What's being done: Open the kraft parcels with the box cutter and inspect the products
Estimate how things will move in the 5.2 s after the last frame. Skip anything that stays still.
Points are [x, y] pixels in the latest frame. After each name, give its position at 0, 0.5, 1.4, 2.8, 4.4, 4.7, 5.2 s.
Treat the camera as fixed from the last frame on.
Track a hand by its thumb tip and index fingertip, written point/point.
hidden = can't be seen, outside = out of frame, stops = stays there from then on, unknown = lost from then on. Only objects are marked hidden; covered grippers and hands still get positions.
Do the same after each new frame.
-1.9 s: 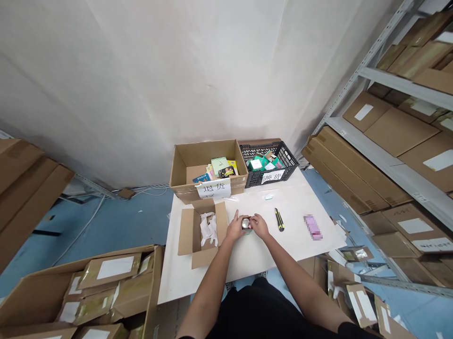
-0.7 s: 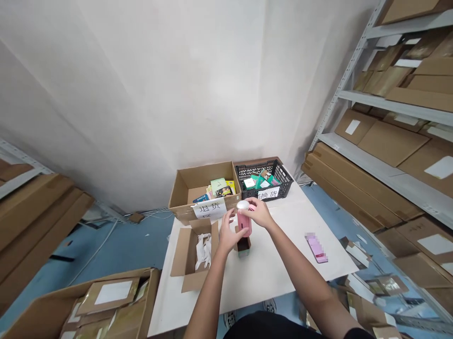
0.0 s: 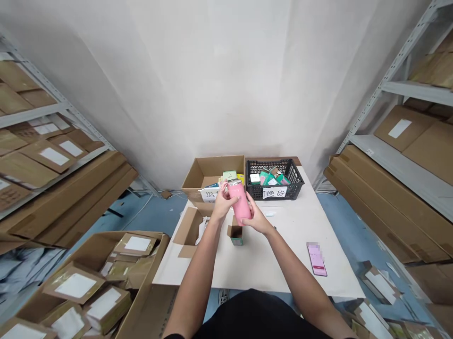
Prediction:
pink tumbler with silver lid: [239, 201] [240, 200] [232, 220] hidden hidden hidden hidden
green and white product box: [236, 234] [236, 234] [237, 236] [239, 236] [242, 231] [248, 204] [254, 165]
left hand: [241, 195]/[228, 177] [245, 200]/[225, 180] [231, 217]/[235, 205] [232, 234]/[237, 227] unknown
right hand: [237, 220]/[246, 191] [237, 221]/[251, 191] [239, 228]/[242, 228] [236, 242]/[241, 232] [239, 235]/[241, 229] [245, 206]/[249, 203] [258, 165]/[260, 161]

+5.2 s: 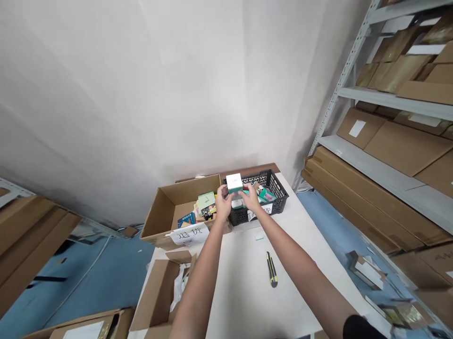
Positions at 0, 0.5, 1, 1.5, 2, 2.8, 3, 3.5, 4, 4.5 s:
green and white product box: [234, 187] [231, 196] stops
open kraft carton with white padding: [166, 292] [166, 292] [166, 292] [186, 290] [264, 258] outside hidden outside hidden hidden
left hand: [233, 192]/[227, 184] [219, 201]/[215, 193] [178, 270]/[180, 256] [174, 331]/[176, 322] [256, 299]/[257, 298] outside outside outside [286, 333]/[289, 308] outside
right hand: [239, 191]/[240, 185] [241, 203]/[241, 192] [195, 262]/[193, 248] [194, 327]/[193, 317] [280, 307]/[276, 302] unknown

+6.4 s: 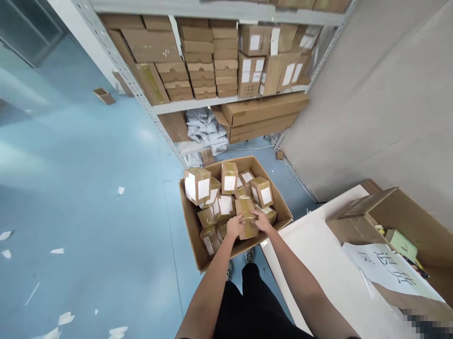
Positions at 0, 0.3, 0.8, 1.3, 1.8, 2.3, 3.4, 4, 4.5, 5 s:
small taped kraft parcel: [246, 217] [264, 201] [331, 279] [343, 300] [355, 307] [348, 299] [353, 307] [356, 311] [366, 316] [371, 326]
black and yellow box cutter: outside outside outside outside outside outside [361, 303] outside outside hidden
left hand: [243, 223]/[243, 214] [260, 219]/[260, 208] [323, 290]/[329, 278] [341, 320]/[334, 294] [341, 310]/[360, 287] [335, 306]/[352, 282] [339, 313]/[357, 288] [344, 316]/[361, 291] [361, 330]/[362, 295] outside/[362, 316]

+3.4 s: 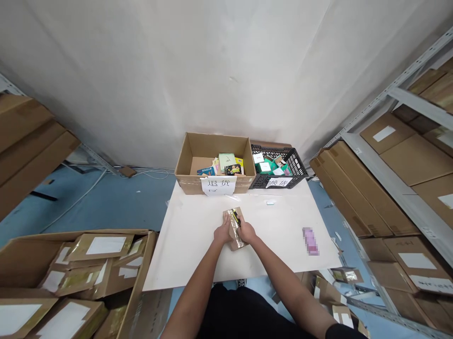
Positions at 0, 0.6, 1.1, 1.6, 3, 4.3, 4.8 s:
small taped kraft parcel: [236, 228] [237, 229] [241, 224] [247, 224] stops
black and yellow box cutter: [237, 219] [246, 242] [264, 232] hidden [271, 231] [276, 222] [271, 222]
left hand: [233, 243]/[230, 215] [234, 242]/[231, 215] [243, 235]/[233, 216] [251, 239]/[242, 225] [253, 223]/[249, 212] [255, 230]/[251, 219] [255, 230]/[251, 219]
right hand: [240, 229]/[238, 218] [250, 253]/[245, 241] [260, 238]/[269, 229] unknown

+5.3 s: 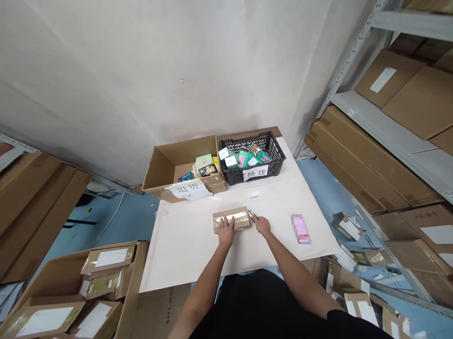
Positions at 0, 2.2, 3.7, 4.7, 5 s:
small taped kraft parcel: [231, 220] [227, 225] [206, 229] stops
black and yellow box cutter: [253, 218] [240, 228] [214, 231] [231, 224] [229, 235]
left hand: [236, 228]/[233, 217] [220, 236]/[215, 227] [205, 238]/[199, 221] [208, 234]/[204, 225] [207, 232]/[208, 220]
right hand: [253, 214]/[254, 225] [237, 221]/[239, 225] [212, 242]/[215, 234] [227, 220]/[229, 225] [227, 227]/[229, 235]

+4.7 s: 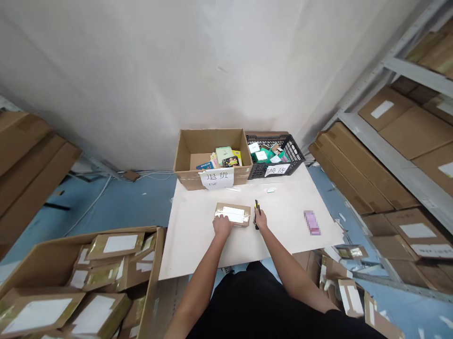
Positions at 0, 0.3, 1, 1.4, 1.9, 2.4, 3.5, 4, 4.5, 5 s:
small taped kraft parcel: [232, 215] [231, 214] [232, 212] [231, 213] [235, 216] [236, 208] [240, 208] [243, 213] [249, 218] [254, 219]
black and yellow box cutter: [257, 212] [256, 221] [258, 230] [250, 212] [248, 216] [261, 204] [268, 233] [279, 209] [284, 212] [284, 212]
left hand: [234, 220]/[227, 212] [232, 219]/[232, 208] [233, 219]/[232, 208] [224, 215]/[222, 206] [229, 222]/[238, 210] [239, 217]/[237, 204] [239, 209]/[236, 201] [240, 215]/[232, 208] [247, 218]/[239, 221] [245, 223]/[241, 219]
right hand: [254, 208]/[254, 213] [253, 214]/[255, 222] [252, 223]/[255, 231] [241, 212]/[248, 214] [242, 215]/[250, 216] [258, 199]/[258, 206] [266, 224]/[266, 230] [274, 211]/[279, 207] [253, 210]/[256, 204] [258, 216]/[259, 201]

